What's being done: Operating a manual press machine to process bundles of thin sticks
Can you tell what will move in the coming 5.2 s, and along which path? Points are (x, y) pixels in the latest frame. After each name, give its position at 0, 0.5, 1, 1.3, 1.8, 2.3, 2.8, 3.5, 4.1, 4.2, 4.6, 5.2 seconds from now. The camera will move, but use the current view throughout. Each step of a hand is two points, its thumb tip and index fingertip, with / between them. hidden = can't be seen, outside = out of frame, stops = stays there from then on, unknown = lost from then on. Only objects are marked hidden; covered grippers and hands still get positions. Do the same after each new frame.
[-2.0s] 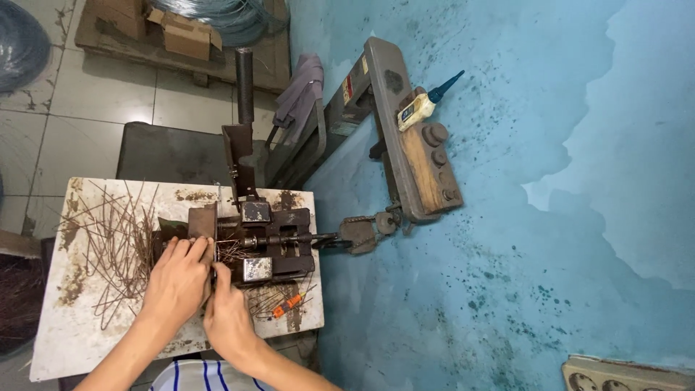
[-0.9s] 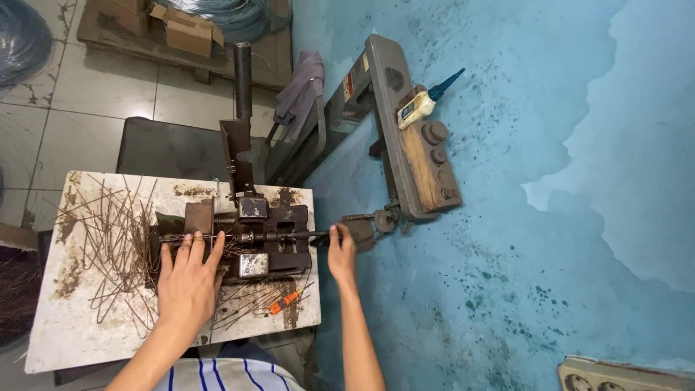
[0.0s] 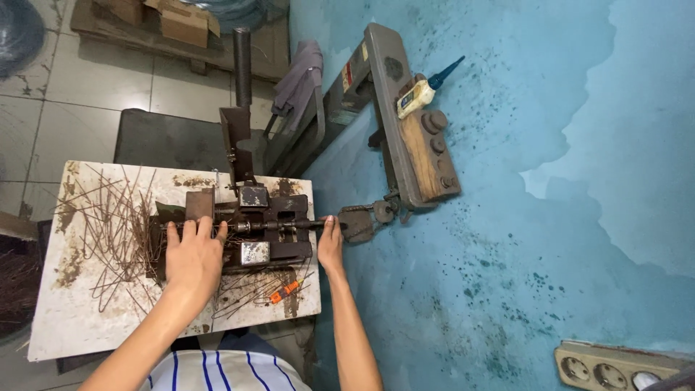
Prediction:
left hand: (208, 255)/(223, 232) (208, 253)/(223, 232) (215, 259)/(222, 232) (215, 259)/(222, 234) (218, 265)/(220, 228) (213, 253)/(219, 231) (210, 252)/(221, 234) (221, 266)/(220, 234) stops
right hand: (330, 212)/(335, 215) (332, 217)/(329, 226) (336, 213)/(331, 232) (337, 213)/(333, 231) (335, 213)/(331, 229) (337, 214)/(332, 228) (338, 211)/(334, 229) (332, 221)/(335, 213) (330, 220)/(333, 212) (325, 217)/(329, 210) (334, 220)/(339, 210) (324, 218)/(325, 213)

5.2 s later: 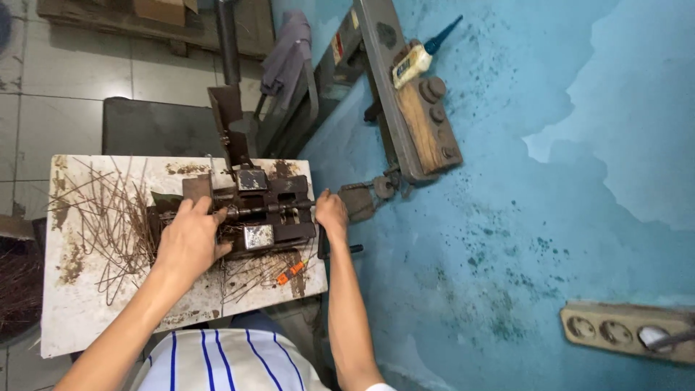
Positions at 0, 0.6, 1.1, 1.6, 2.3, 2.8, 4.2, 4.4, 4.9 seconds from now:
left hand: (226, 252)/(219, 221) (228, 252)/(222, 220) (229, 252)/(223, 220) (233, 244)/(213, 205) (232, 245)/(215, 208) (234, 243)/(215, 207) (223, 208)/(209, 192) (223, 191)/(209, 176) (208, 125)/(206, 132)
right hand: (326, 200)/(327, 195) (337, 196)/(336, 196) (331, 197)/(332, 197) (331, 197)/(326, 196) (315, 195)/(320, 217) (319, 190)/(321, 198) (318, 206)/(314, 208) (320, 206)/(314, 204) (317, 207)/(314, 200)

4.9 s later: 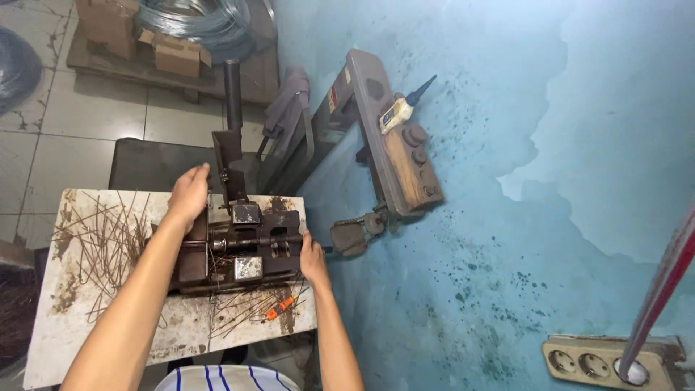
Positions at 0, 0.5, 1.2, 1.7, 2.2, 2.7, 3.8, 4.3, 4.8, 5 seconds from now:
hinged metal press lever: (232, 137) (239, 141) (259, 236) (256, 263) (256, 266) (257, 263) (252, 262) (253, 262) (251, 257) (254, 256)
metal crank shaft with handle: (300, 239) (303, 241) (302, 241) (303, 238) (304, 239) (305, 239) (309, 245) (317, 236) (311, 231) (315, 240)
left hand: (209, 163)/(207, 169) (216, 135)/(218, 143) (248, 238)/(250, 212) (246, 283)/(257, 248) (274, 280)/(261, 246) (279, 285)/(255, 247) (274, 295)/(251, 256) (274, 296)/(251, 256) (275, 293)/(252, 254) (277, 291)/(254, 252)
right hand: (308, 239)/(305, 233) (309, 233)/(302, 238) (308, 232)/(305, 240) (309, 233)/(307, 240) (308, 231)/(306, 238) (312, 237)/(309, 236) (311, 300)/(311, 291) (342, 258)/(347, 250) (320, 207)/(316, 180) (308, 257)/(307, 247)

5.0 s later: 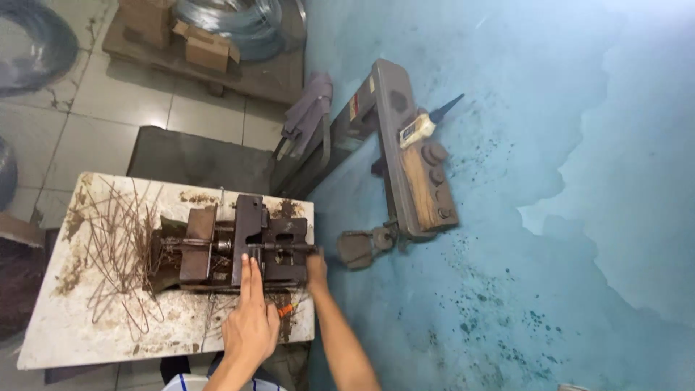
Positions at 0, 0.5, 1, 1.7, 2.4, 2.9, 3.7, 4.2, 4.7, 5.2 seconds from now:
right hand: (310, 267)/(310, 257) (344, 318)/(339, 308) (330, 200)/(326, 191) (356, 305)/(347, 295) (313, 227)/(313, 228) (343, 325)/(340, 311) (315, 220)/(312, 225) (337, 335)/(332, 318) (340, 198)/(337, 195) (313, 224)/(310, 228)

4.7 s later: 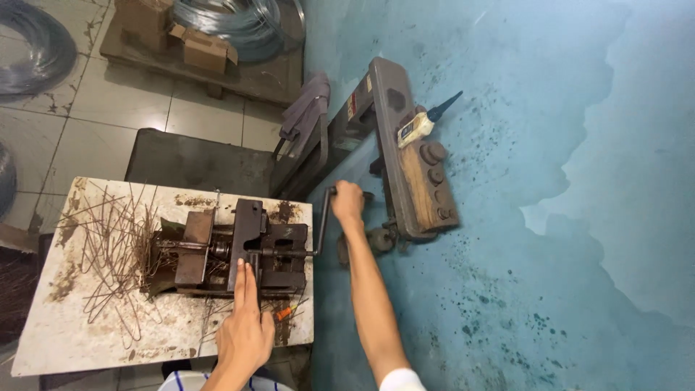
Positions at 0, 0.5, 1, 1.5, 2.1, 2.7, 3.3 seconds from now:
hinged metal press lever: (248, 270) (245, 272) (249, 274) (252, 275) (253, 242) (256, 141) (252, 142)
left hand: (266, 311)/(246, 266) (263, 312)/(244, 267) (272, 307)/(248, 262) (242, 317)/(258, 243) (257, 256)/(249, 207) (241, 133)/(234, 148) (224, 226)/(206, 201)
right hand: (339, 198)/(335, 195) (313, 224)/(309, 228) (309, 289)/(307, 286) (305, 294)/(308, 278) (299, 292)/(306, 276) (298, 290)/(303, 270) (307, 275)/(307, 271)

